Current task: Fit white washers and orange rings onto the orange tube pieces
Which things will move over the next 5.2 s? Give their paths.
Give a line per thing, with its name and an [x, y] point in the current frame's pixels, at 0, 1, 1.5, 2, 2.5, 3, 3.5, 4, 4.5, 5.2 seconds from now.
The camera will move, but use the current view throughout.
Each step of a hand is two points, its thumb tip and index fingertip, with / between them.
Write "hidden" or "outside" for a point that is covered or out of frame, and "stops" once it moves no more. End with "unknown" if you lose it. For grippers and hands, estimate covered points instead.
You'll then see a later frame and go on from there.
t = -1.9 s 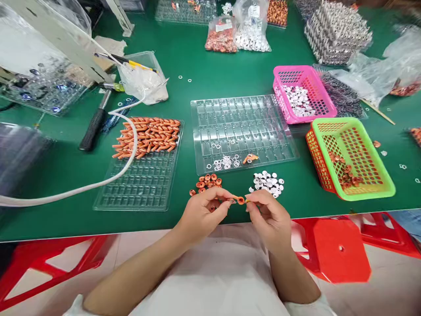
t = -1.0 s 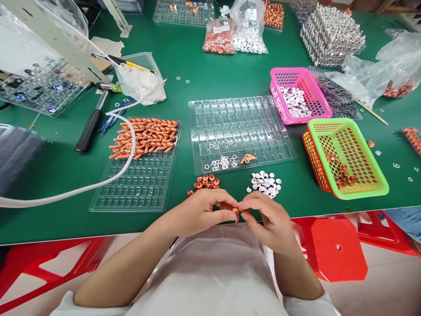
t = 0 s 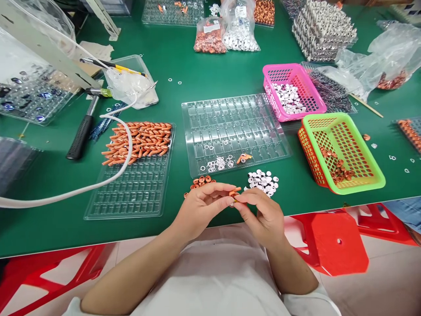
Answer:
orange ring: [236, 197] [233, 199] [236, 201] [236, 204] [237, 208] [235, 208] [232, 207] [232, 207] [232, 206] [230, 202]

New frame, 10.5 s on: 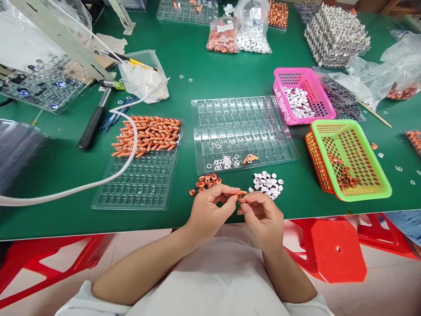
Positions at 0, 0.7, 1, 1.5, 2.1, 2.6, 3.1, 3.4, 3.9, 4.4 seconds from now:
orange tube piece: [241, 192] [242, 193] [243, 194] [243, 192] [244, 191] [243, 193] [246, 209] stops
orange ring: [241, 200] [240, 200] [241, 201] [241, 198] [244, 196] [245, 198] [246, 211] stops
left hand: [237, 197]/[240, 194] [237, 198]/[240, 194] [238, 198]/[241, 195] [238, 198]/[242, 193] [237, 202]/[247, 193] [239, 206]/[252, 200] [240, 212]/[250, 212] [239, 212]/[250, 213] stops
right hand: [244, 205]/[244, 202] [245, 206]/[242, 198] [245, 207]/[240, 200] [243, 205]/[241, 197] [246, 204]/[244, 196] [248, 205]/[245, 195] [249, 214]/[246, 204] stops

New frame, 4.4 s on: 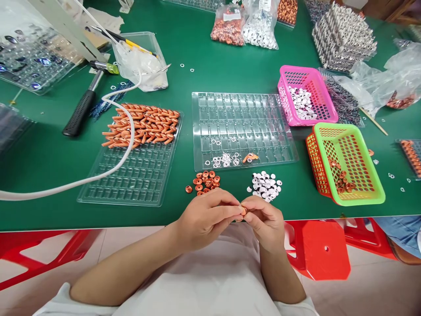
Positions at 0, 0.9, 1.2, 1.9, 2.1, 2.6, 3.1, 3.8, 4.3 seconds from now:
orange tube piece: [243, 211] [241, 212] [242, 210] [254, 205] [251, 206] [249, 207] [245, 209] [245, 207] [244, 201]
left hand: [235, 213]/[246, 214] [235, 212]/[246, 213] [237, 215]/[248, 214] [249, 212]/[256, 206] [244, 208]/[258, 208] [238, 209]/[257, 208] [233, 211]/[250, 209] [233, 209]/[250, 208] [234, 206]/[252, 203]

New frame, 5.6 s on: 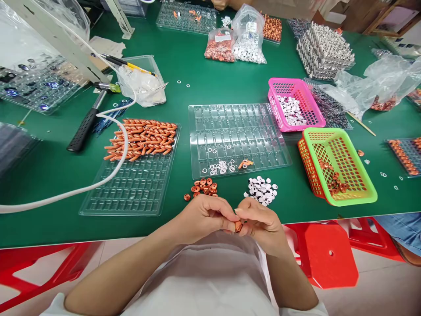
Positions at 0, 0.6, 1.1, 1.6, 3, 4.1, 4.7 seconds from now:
orange tube piece: [238, 225] [241, 213] [242, 205] [244, 202] [241, 203] [233, 212] [236, 214]
orange ring: [239, 227] [242, 214] [246, 205] [246, 202] [243, 204] hidden [238, 216]
left hand: [241, 227]/[239, 226] [243, 211]/[237, 211] [244, 210]/[246, 207] [237, 205]/[247, 203] [234, 208]/[243, 207] [239, 217]/[236, 206] [238, 216]/[235, 207]
right hand: [239, 231]/[238, 214] [245, 217]/[240, 210] [250, 206]/[243, 208] [250, 202]/[245, 197] [245, 204]/[240, 198] [242, 220]/[239, 209] [239, 222]/[239, 203]

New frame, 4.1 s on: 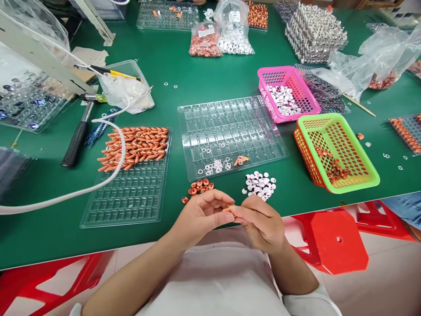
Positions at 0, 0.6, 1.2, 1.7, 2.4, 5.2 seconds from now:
left hand: [234, 215]/[232, 205] [233, 214]/[231, 206] [231, 216]/[231, 201] [237, 231]/[235, 200] [236, 228]/[235, 204] [127, 167]/[131, 170]
right hand: [239, 218]/[233, 208] [236, 220]/[232, 202] [234, 225]/[226, 207] [238, 221]/[232, 205] [236, 223]/[230, 208] unknown

